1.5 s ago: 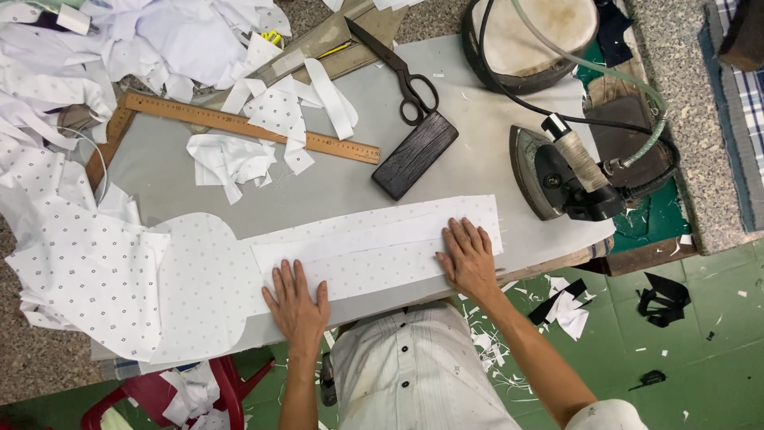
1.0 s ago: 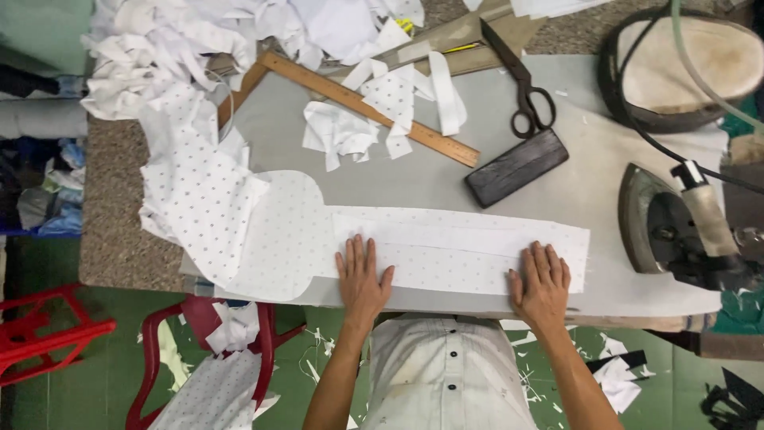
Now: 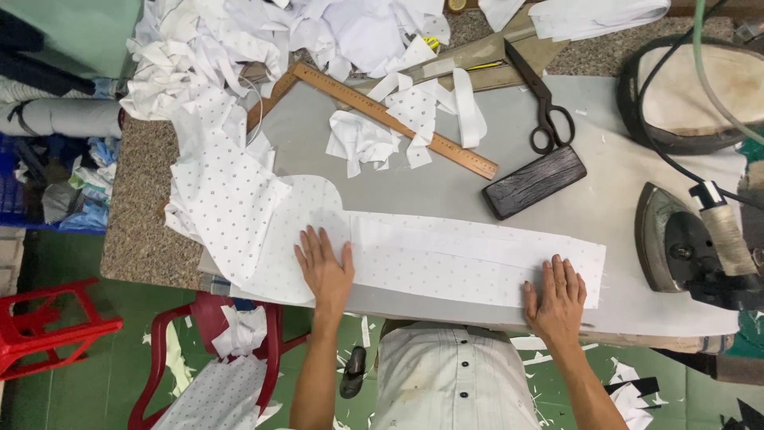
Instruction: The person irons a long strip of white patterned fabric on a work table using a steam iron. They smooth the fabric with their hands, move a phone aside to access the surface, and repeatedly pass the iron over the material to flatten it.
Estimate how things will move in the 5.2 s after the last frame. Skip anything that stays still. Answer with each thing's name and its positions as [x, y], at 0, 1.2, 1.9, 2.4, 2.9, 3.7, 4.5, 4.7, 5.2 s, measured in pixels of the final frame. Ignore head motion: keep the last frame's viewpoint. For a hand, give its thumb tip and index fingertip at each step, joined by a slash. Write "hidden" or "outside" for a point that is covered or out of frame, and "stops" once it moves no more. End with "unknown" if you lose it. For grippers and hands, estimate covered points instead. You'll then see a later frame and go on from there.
steam iron: [696, 245] [696, 245] [696, 245] [696, 245] [696, 245] [705, 251] [576, 262] stops
dark rectangular block (phone-like weight): [534, 182] [534, 182] [534, 182] [534, 182] [534, 182] [534, 182] [534, 182] [534, 182] [489, 217]
left hand: [348, 245]/[321, 229] [418, 280]/[411, 264] [425, 274]/[404, 247] [423, 273]/[403, 246] [444, 284]/[428, 254] [502, 292]/[496, 255] [510, 259]/[507, 224] [538, 212]/[538, 171] [477, 244]/[485, 209]
right hand: [528, 283]/[543, 264] [549, 283]/[562, 267] [535, 280]/[539, 265] [534, 279]/[538, 264] [657, 276]/[676, 262] [684, 226]/[711, 210] [573, 232]/[591, 251] stops

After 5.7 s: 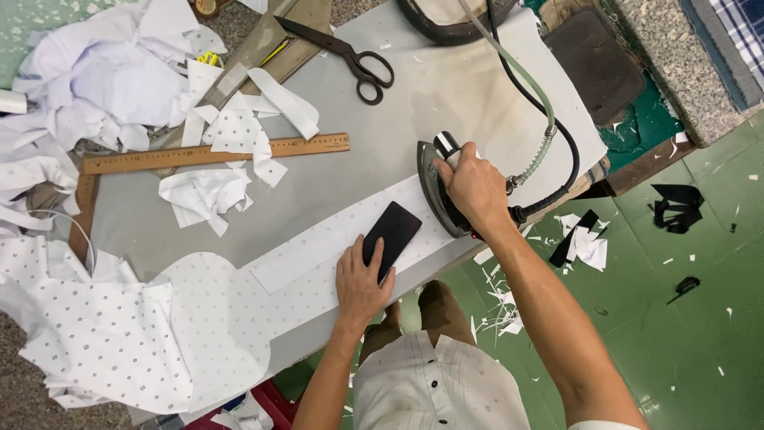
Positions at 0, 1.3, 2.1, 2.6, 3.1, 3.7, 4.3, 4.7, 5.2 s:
steam iron: [455, 189] [544, 127] [547, 101] [538, 95] [414, 186] [410, 191] [412, 195] [408, 199] [417, 194]
dark rectangular block (phone-like weight): [388, 240] [441, 178] [464, 178] [486, 190] stops
left hand: [391, 266]/[382, 239] [463, 192]/[439, 179] [492, 189]/[458, 179] [440, 222]/[411, 209] [353, 253]/[321, 243] [252, 330]/[219, 356] [330, 271]/[294, 265] [331, 272]/[295, 265] [336, 270]/[299, 264]
right hand: [435, 163]/[462, 166] [533, 124]/[549, 100] [570, 116]/[562, 65] [529, 93]/[525, 58] [397, 210]/[384, 185] [399, 217]/[381, 192] [393, 222]/[391, 192] [419, 222]/[397, 201] [408, 217]/[386, 193]

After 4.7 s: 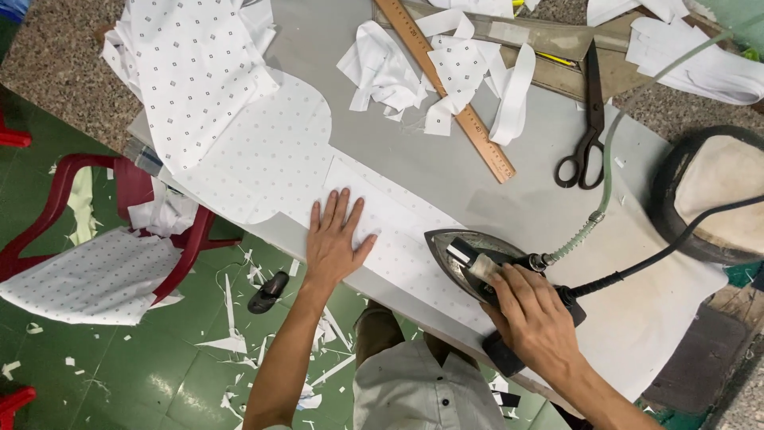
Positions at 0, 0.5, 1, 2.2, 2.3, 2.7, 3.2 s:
steam iron: [487, 270] [489, 270] [453, 245] stops
dark rectangular block (phone-like weight): [531, 334] [531, 334] [531, 334] [547, 312] [544, 304] [536, 307] [536, 307]
left hand: [374, 234]/[362, 197] [377, 236]/[363, 199] [377, 234]/[362, 197] [366, 232]/[342, 196] [362, 229]/[338, 196] [379, 239]/[386, 212] [319, 208]/[320, 204]
right hand: [483, 301]/[496, 274] [476, 284]/[484, 249] [419, 246]/[443, 227] [502, 316]/[522, 272] [503, 314]/[524, 270] [476, 288]/[475, 259] [446, 273]/[455, 237]

